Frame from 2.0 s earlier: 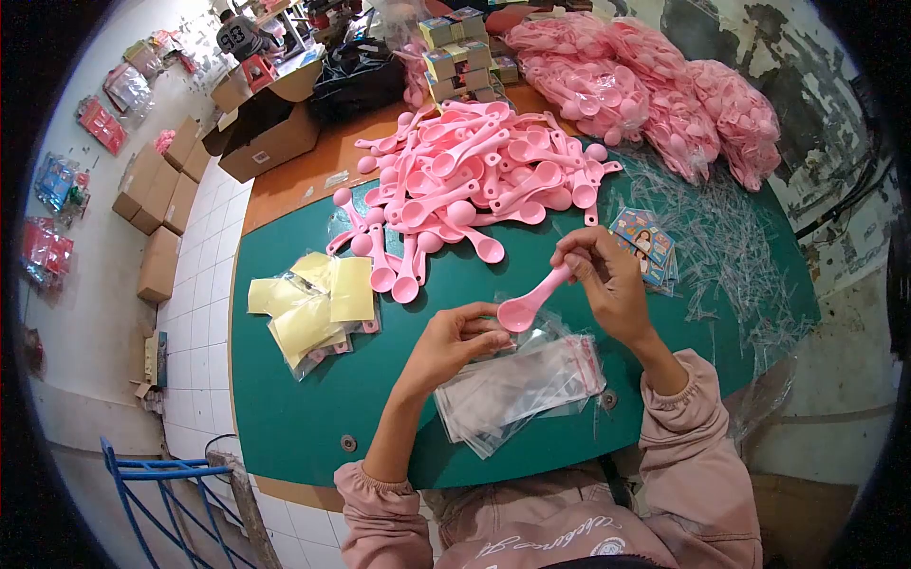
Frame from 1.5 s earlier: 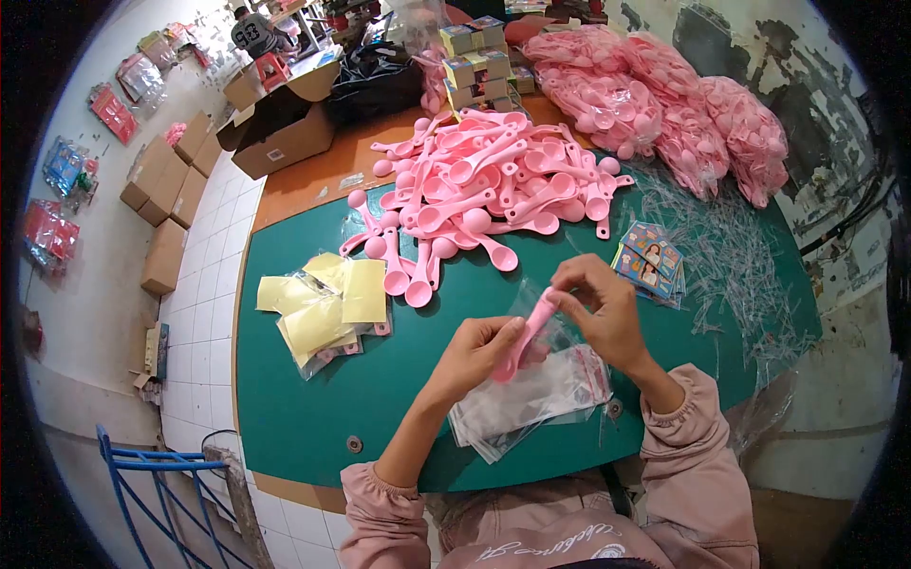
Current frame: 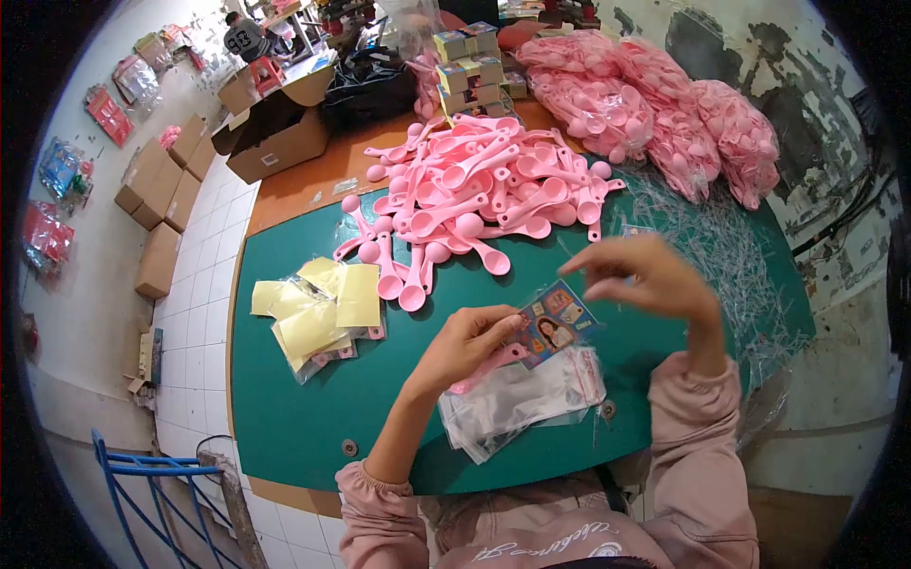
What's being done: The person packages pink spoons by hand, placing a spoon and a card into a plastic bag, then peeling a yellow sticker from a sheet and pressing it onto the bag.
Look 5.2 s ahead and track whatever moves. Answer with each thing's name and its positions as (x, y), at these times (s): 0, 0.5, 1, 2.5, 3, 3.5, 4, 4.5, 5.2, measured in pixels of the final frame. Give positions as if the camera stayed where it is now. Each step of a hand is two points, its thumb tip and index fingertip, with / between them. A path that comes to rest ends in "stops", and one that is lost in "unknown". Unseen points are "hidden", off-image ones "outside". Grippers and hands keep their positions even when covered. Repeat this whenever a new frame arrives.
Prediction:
pink plastic spoon: (484, 368) (480, 367) (476, 364) (535, 318) (528, 326) (522, 333) (516, 340) (522, 321) (514, 333)
clear plastic bag: (510, 351) (507, 344) (504, 341) (524, 305) (492, 322) (494, 323) (494, 321) (498, 308) (487, 308)
picture card with yellow back: (552, 321) (536, 312) (534, 308) (508, 281) (488, 308) (490, 312) (489, 307) (492, 294) (484, 302)
left hand: (517, 319)/(523, 326) (504, 310)/(516, 324) (500, 310)/(514, 319) (482, 345)/(462, 301) (489, 375)/(468, 322) (490, 370)/(466, 317) (490, 357)/(510, 348) (489, 363)/(485, 340) (483, 349)/(467, 335)
right hand: (598, 291)/(583, 268) (595, 316)/(586, 289) (605, 273)/(596, 259) (535, 317)/(532, 294) (514, 400)/(510, 378) (513, 402)/(512, 385) (669, 247)/(663, 216) (535, 330)/(533, 321) (524, 328)/(521, 315)

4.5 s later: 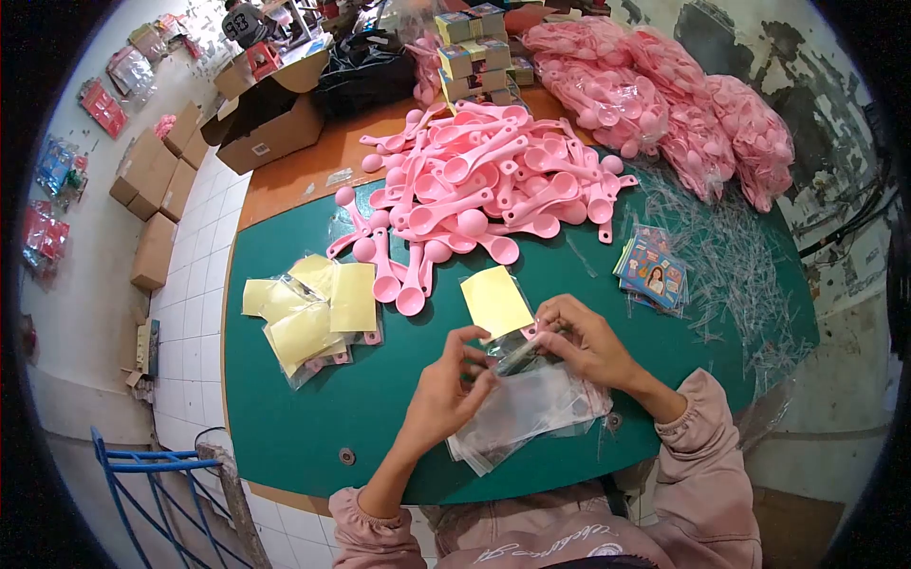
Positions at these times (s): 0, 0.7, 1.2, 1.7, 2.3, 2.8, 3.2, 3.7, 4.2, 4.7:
pink plastic spoon: (528, 330) (519, 342) (368, 331) hidden hidden hidden hidden hidden hidden hidden
clear plastic bag: (503, 316) (491, 314) (343, 291) hidden hidden hidden hidden hidden hidden hidden
picture card with yellow back: (497, 302) (488, 308) (341, 282) hidden hidden hidden hidden hidden hidden hidden
pile of yellow-backed spoon packets: (313, 313) (313, 313) (298, 309) (250, 303) (237, 274) stops
pink plastic spoon: (490, 242) (490, 242) (489, 243) (519, 255) (635, 250) (588, 292) (572, 292) (564, 307) (538, 337) (484, 389)
clear plastic bag: hidden hidden hidden hidden hidden (532, 358) (535, 343) (528, 347) (526, 345) (499, 361)
left hand: (492, 374)/(488, 350) (485, 358)/(468, 343) (358, 327)/(335, 300) (300, 312)/(273, 292) (324, 293)/(307, 274) (530, 364)/(521, 340) (518, 336)/(501, 309) (520, 344)/(511, 310) (516, 328)/(521, 312) (504, 315)/(528, 325)
right hand: (542, 340)/(540, 330) (530, 337)/(527, 322) (496, 273)/(491, 243) (541, 273)/(531, 245) (628, 256)/(628, 244) (603, 241)/(588, 236) (615, 250)/(604, 245) (607, 266)/(597, 257) (572, 291)/(558, 279) (567, 356)/(547, 327)

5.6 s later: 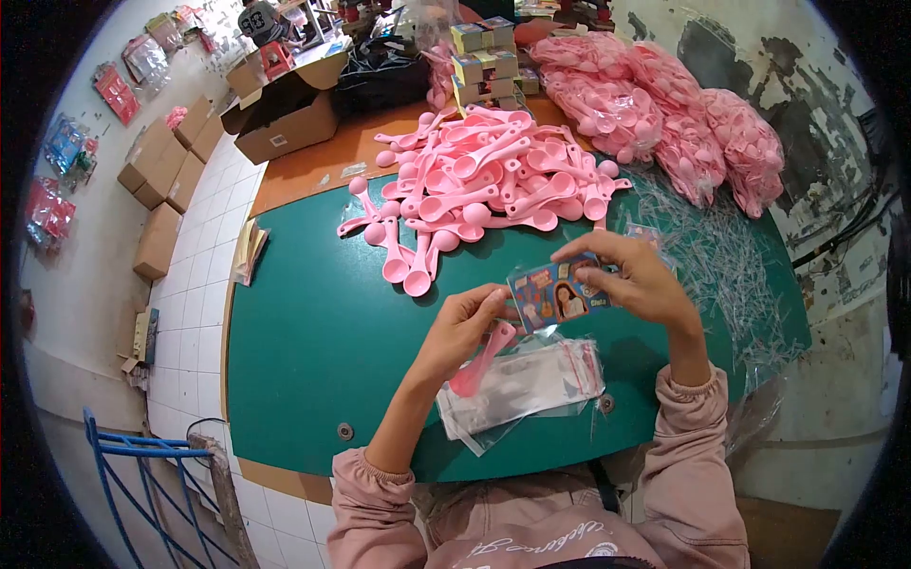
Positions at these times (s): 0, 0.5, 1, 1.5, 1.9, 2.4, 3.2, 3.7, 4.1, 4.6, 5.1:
pink plastic spoon: (481, 360) (489, 375) (490, 372) (516, 333) (527, 322) hidden hidden hidden hidden hidden (526, 312)
clear plastic bag: (498, 337) (514, 353) (509, 355) (529, 322) (528, 313) (509, 307) (505, 306) stops
picture card with yellow back: (557, 293) (543, 332) (535, 335) (528, 313) (525, 303) (509, 289) (505, 286) (503, 288) (512, 278) (505, 288) (505, 279)
left hand: (499, 287)/(520, 295) (520, 307)/(526, 280) (521, 330)/(518, 277) (484, 337)/(490, 298) (485, 322)/(486, 279) (496, 341)/(458, 292) (487, 330)/(476, 297) (498, 337)/(477, 292) (497, 340)/(487, 302) (491, 333)/(487, 295) (485, 323)/(510, 316)
right hand: (585, 274)/(563, 255) (551, 316)/(543, 292) (539, 332)/(541, 314) (559, 314)/(548, 297) (556, 297)/(561, 293) (531, 380)/(514, 345) (504, 381)/(504, 365) (531, 306)/(533, 284) (512, 355)/(509, 331) (514, 375)/(513, 357) (565, 332)/(572, 280)

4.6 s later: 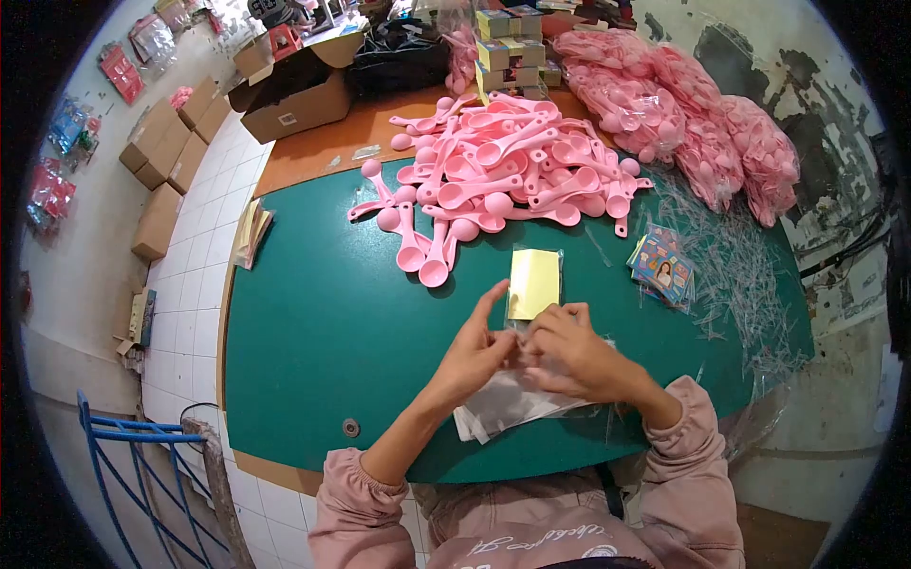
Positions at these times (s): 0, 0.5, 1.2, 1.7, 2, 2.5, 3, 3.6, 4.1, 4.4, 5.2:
pink plastic spoon: hidden (552, 309) (557, 312) (556, 314) (365, 308) hidden hidden hidden hidden hidden hidden
clear plastic bag: (534, 299) (536, 294) (535, 285) (529, 286) (329, 281) (262, 291) stops
picture card with yellow back: (534, 283) (534, 272) (533, 278) (528, 280) (326, 275) (260, 287) stops
pink plastic spoon: hidden hidden hidden hidden hidden (598, 225) (608, 251) (584, 287) (575, 289) (555, 317) (512, 354)
clear plastic bag: hidden hidden hidden hidden hidden (552, 339) (547, 334) (527, 317) (529, 307) (540, 322) (526, 327)
left hand: (513, 330)/(508, 289) (508, 319)/(534, 312) (525, 321)/(517, 315) (519, 323)/(512, 290) (333, 326)/(315, 287) (543, 352)/(534, 325) (545, 344)/(534, 325) (523, 314)/(509, 305) (526, 310)/(522, 293) (536, 323)/(541, 311) (518, 288)/(546, 299)
right hand: (537, 375)/(539, 357) (592, 332)/(601, 278) (563, 306)/(567, 305) (564, 301)/(565, 286) (569, 217)/(561, 198) (582, 230)/(590, 219) (604, 250)/(602, 237) (602, 257)/(614, 245) (617, 251)/(627, 241) (582, 272)/(590, 262) (705, 260)/(709, 246)

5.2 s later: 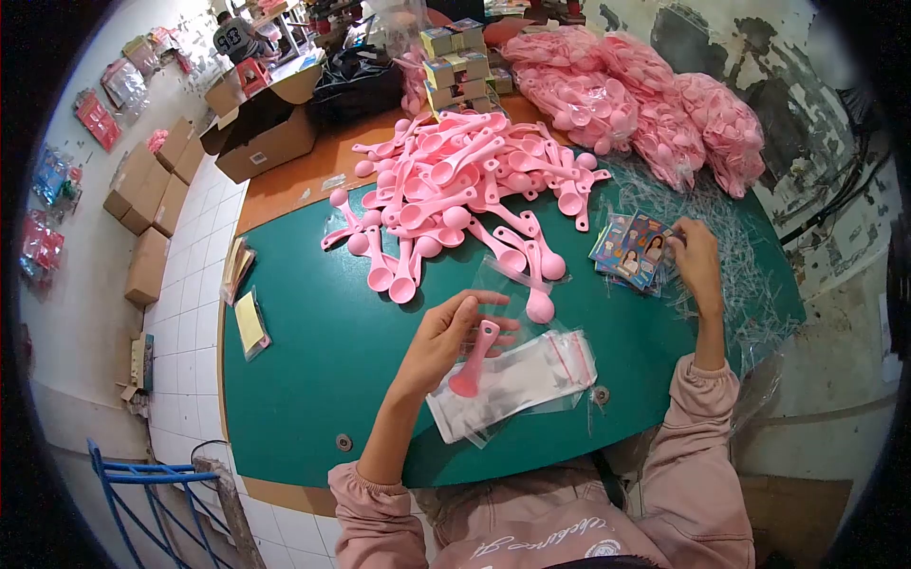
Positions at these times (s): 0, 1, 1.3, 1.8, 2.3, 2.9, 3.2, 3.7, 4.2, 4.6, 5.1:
pink plastic spoon: (475, 357) (501, 345) (493, 338) hidden hidden hidden (496, 346) (487, 312) (493, 332) stops
clear plastic bag: (485, 330) (504, 332) (503, 323) (468, 302) (465, 300) (472, 321) (471, 331) (462, 301) stops
picture card with yellow back: (636, 249) (498, 320) (494, 314) (464, 280) (461, 286) (469, 309) (467, 310) (457, 283) (464, 293) stops
left hand: (472, 294)/(503, 301) (470, 341)/(456, 276) (456, 335)/(450, 277) (459, 355)/(438, 314) (454, 356)/(443, 306) (487, 363)/(502, 327) (473, 362)/(496, 335) (446, 347)/(462, 320) (464, 344)/(454, 339) (461, 341)/(447, 334) (455, 337)/(449, 322)
right hand: (669, 242)/(672, 227) (518, 318)/(514, 309) (531, 318)/(528, 313) (495, 369)/(485, 344) (476, 372)/(475, 357) (522, 386)/(518, 375) (638, 253)/(636, 243) (502, 334)/(502, 316) (498, 323)/(503, 324) (495, 319)/(507, 316) (499, 317)/(499, 305)

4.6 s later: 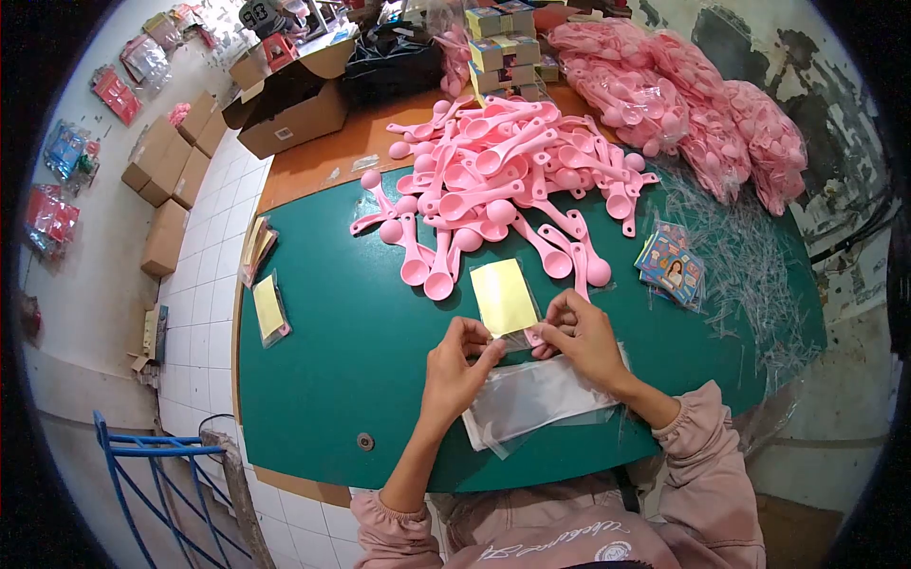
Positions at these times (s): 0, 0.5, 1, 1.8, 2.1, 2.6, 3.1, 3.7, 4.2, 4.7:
pink plastic spoon: (534, 336) (535, 332) (359, 314) (316, 298) stops
clear plastic bag: (507, 304) (510, 301) (329, 299) (293, 299) stops
picture card with yellow back: (504, 296) (507, 291) (321, 292) (288, 296) stops
pink plastic spoon: (581, 273) (581, 273) (580, 293) (583, 272) (577, 285) (557, 310) (518, 350) (519, 361) (512, 374) (516, 376)
clear plastic bag: hidden hidden hidden (544, 334) (538, 340) (552, 323) (537, 320) (553, 336) (542, 363) (551, 367)
picture card with yellow back: (672, 266) (672, 266) (672, 266) (672, 266) (672, 266) (672, 266) (669, 260) (639, 269) (605, 308) (609, 342)
left hand: (499, 346)/(485, 337) (493, 342)/(488, 325) (336, 334)/(319, 308) (542, 317)/(538, 300) (546, 315)/(543, 297) (543, 317)/(557, 325) (522, 292)/(546, 295) (539, 316)/(555, 313) (550, 330)/(560, 338) (555, 335)/(560, 341)
right hand: (537, 326)/(550, 323) (542, 324)/(542, 311) (577, 285)/(586, 258) (626, 234)/(618, 233) (615, 246)/(609, 242) (598, 261)/(596, 264) (669, 267)/(676, 243) (664, 250)/(658, 241) (616, 298)/(602, 281) (615, 329)/(598, 317)

